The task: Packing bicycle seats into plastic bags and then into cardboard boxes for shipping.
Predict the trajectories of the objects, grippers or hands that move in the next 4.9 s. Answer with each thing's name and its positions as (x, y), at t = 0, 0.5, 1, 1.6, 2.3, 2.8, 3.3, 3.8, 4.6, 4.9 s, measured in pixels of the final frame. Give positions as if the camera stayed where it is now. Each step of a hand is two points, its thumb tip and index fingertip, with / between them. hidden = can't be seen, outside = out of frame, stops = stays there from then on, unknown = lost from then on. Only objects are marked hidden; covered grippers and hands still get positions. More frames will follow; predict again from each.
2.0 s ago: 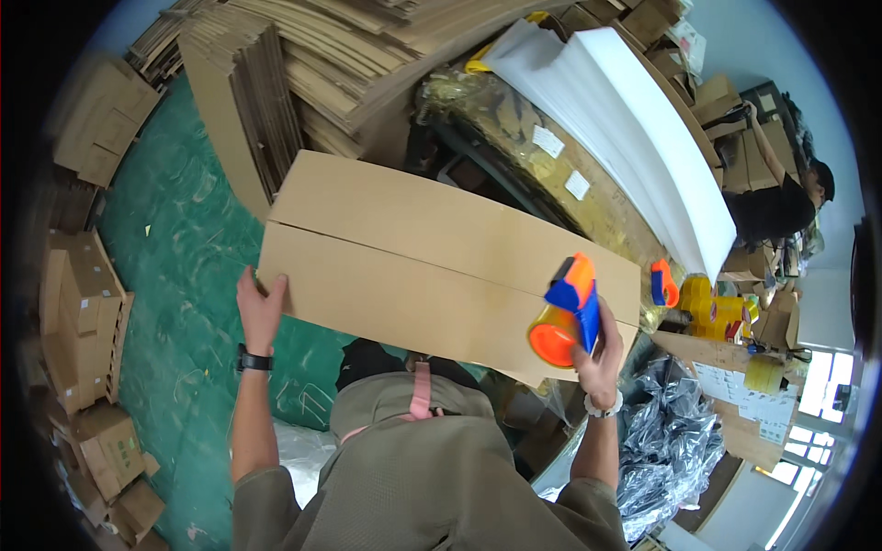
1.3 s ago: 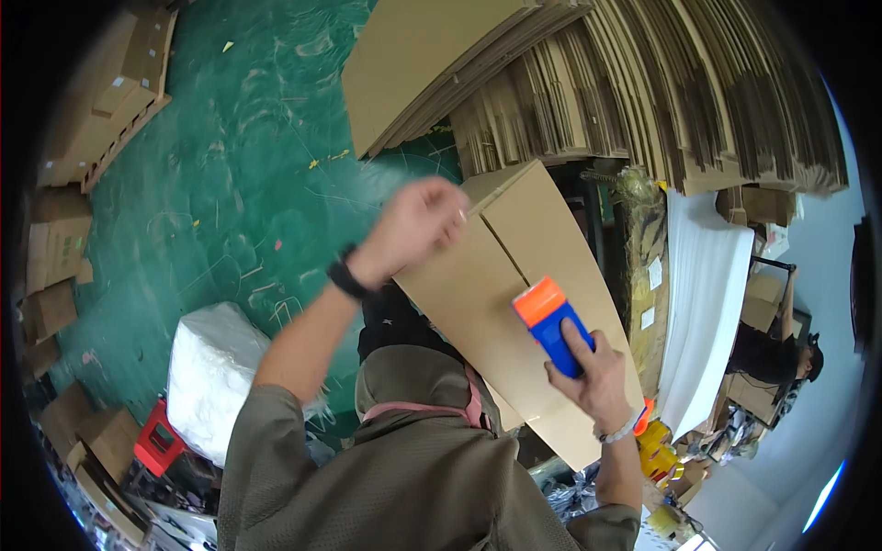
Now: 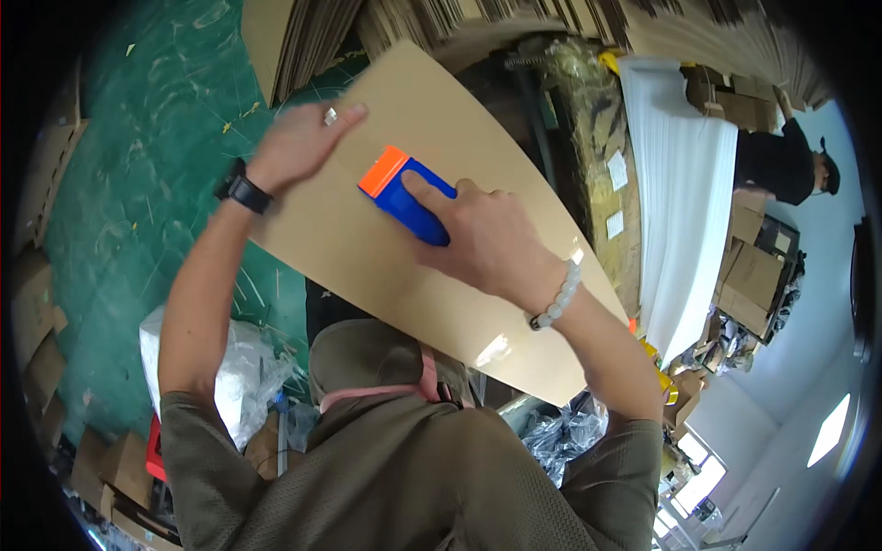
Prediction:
long cardboard box: (427, 227) (486, 274) (501, 292) (498, 300) (469, 254) (479, 282) (460, 283) (464, 279) (421, 269) (421, 269)
orange and blue tape dispenser: (407, 196) (570, 341) (618, 387) (627, 307) (620, 293) stops
bagged black bicycle seat: hidden hidden hidden hidden hidden hidden hidden hidden (502, 447) (488, 431)
left hand: (362, 113)/(336, 121) (478, 210)/(477, 176) (535, 298)/(549, 266) (516, 295)/(532, 262) (437, 221)/(427, 186) (211, 139)/(237, 117) (361, 349)/(394, 316) (426, 377)/(443, 362) (503, 461)/(491, 450) (495, 454)/(490, 449)
right hand: (426, 252)/(418, 182) (570, 363)/(571, 331) (607, 398)/(608, 376) (609, 322)/(624, 310) (582, 355)/(570, 343) (557, 458)/(554, 443) (455, 424)/(442, 406) (434, 426)/(427, 410) (492, 468)/(505, 471) (494, 488)/(498, 497)

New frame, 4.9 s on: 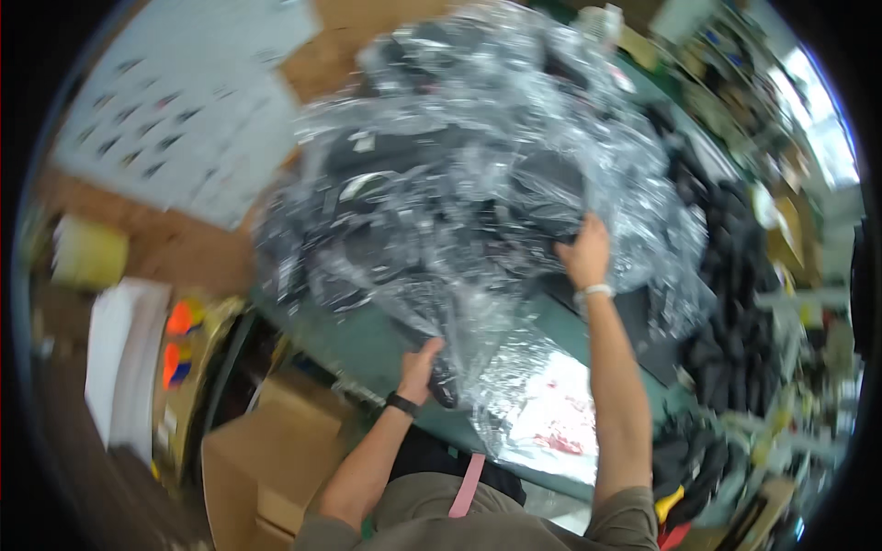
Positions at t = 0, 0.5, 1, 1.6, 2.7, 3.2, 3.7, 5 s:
bagged black bicycle seat: (427, 337) (220, 537) (269, 532) (286, 538) hidden (271, 535) stops
bagged black bicycle seat: (542, 197) (437, 273) (268, 518) (266, 532) hidden (286, 532) stops
bagged black bicycle seat: hidden hidden hidden hidden (366, 325) (363, 357) (311, 461) (325, 501)
bagged black bicycle seat: hidden hidden hidden hidden (450, 317) (462, 324) hidden (312, 468)
left hand: (441, 340)/(440, 345) (251, 541)/(234, 521) (285, 532)/(283, 540) (306, 528)/(305, 530) (382, 339)/(360, 301) (388, 360)/(356, 332) (275, 493)/(260, 460) (291, 490)/(290, 489)
right hand: (564, 248)/(592, 219) (474, 360)/(493, 312) (268, 512)/(257, 507) outside/(277, 548) (454, 355)/(481, 317) (436, 358)/(477, 343) (466, 326)/(459, 330) (306, 486)/(303, 467)

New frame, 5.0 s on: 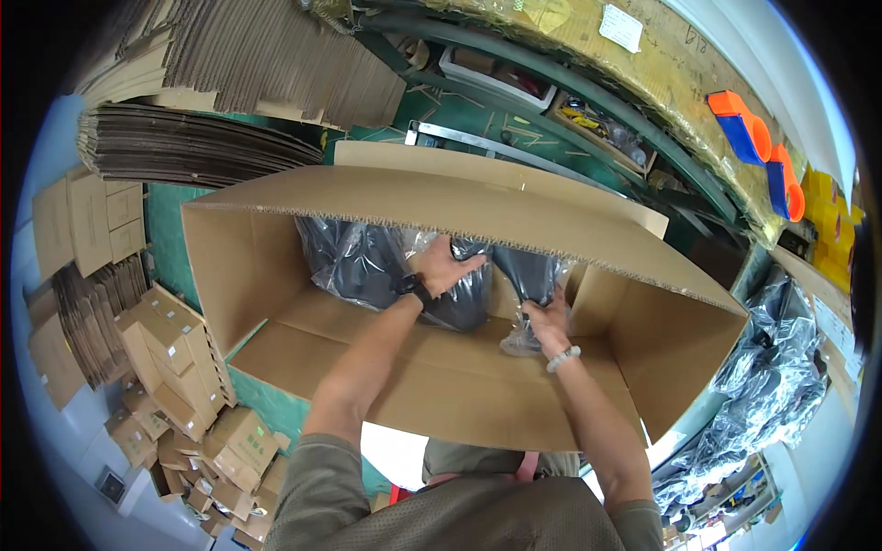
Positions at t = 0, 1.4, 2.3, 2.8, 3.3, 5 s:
bagged black bicycle seat: (452, 287) (410, 261) hidden hidden (412, 237) (412, 237)
bagged black bicycle seat: (531, 280) hidden hidden hidden (460, 283) (460, 283)
bagged black bicycle seat: hidden hidden (690, 369) (597, 413) (541, 277) (420, 230)
bagged black bicycle seat: hidden hidden (718, 359) (722, 381) (644, 351) hidden
left hand: (483, 261)/(458, 237) (449, 239)/(436, 215) (679, 408)/(688, 396) (661, 419)/(642, 384) (565, 273)/(535, 254) (495, 225)/(497, 203)
right hand: (525, 302)/(543, 279) (643, 378)/(664, 349) (709, 387)/(728, 382) (705, 396)/(708, 395) (626, 444)/(649, 392) (782, 312)/(772, 316)

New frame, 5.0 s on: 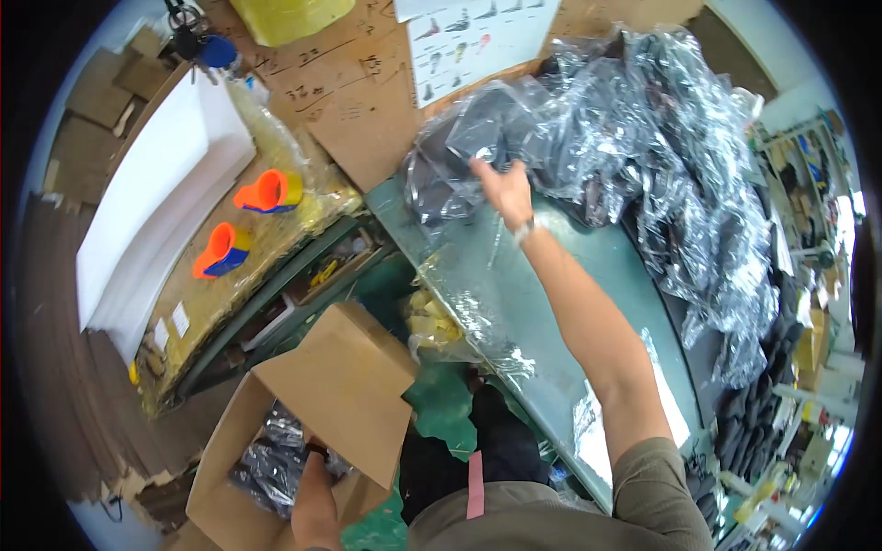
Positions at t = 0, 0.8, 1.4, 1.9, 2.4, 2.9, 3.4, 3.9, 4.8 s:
bagged black bicycle seat: (482, 138) (290, 440) (366, 378) (387, 372) (364, 388) (364, 388) hidden hidden hidden
white foam sheet: (138, 186) hidden hidden hidden hidden (112, 232) (193, 392) (302, 446) (278, 465)
left hand: (323, 408)/(308, 399) (259, 454)/(272, 432) (393, 415)/(393, 410) (417, 402)/(419, 387) (335, 384)/(311, 369) (150, 235)/(137, 218) (226, 434)/(221, 421) (349, 441)/(343, 425) (315, 402)/(303, 390)
right hand: (476, 160)/(509, 163) (341, 526)/(325, 480) (368, 431)/(373, 410) (371, 432)/(375, 412) (363, 437)/(365, 415) (366, 441)/(367, 417) (374, 432)/(380, 412) (368, 429)/(381, 408) (492, 281)/(521, 264)

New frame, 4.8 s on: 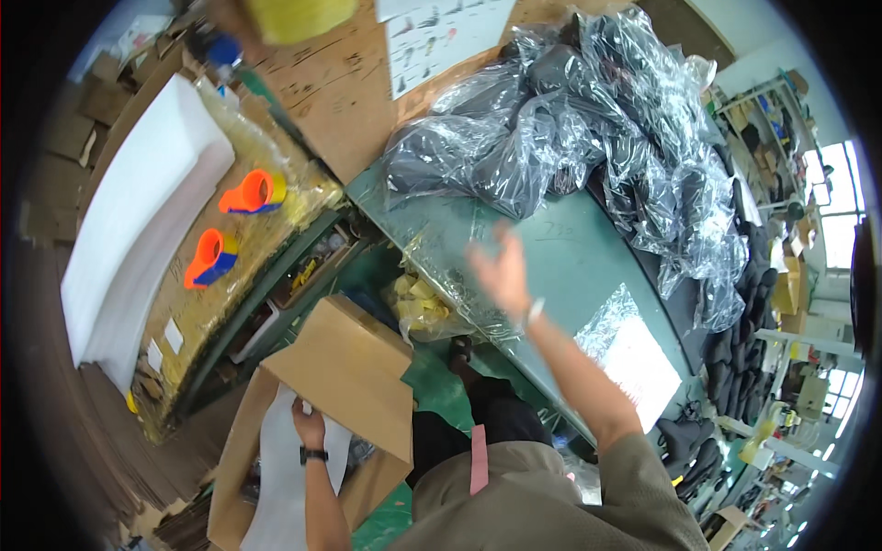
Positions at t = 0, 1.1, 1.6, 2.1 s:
bagged black bicycle seat: (513, 165) (433, 362) outside (293, 507)
bagged black bicycle seat: hidden (541, 274) (536, 312) (289, 423)
left hand: (313, 405)/(299, 396) (466, 355)/(414, 304) (243, 524)/(250, 522) (282, 478)/(281, 473)
right hand: (469, 253)/(492, 235) (538, 249)/(561, 235) (504, 274)/(506, 239) (295, 445)/(280, 430)

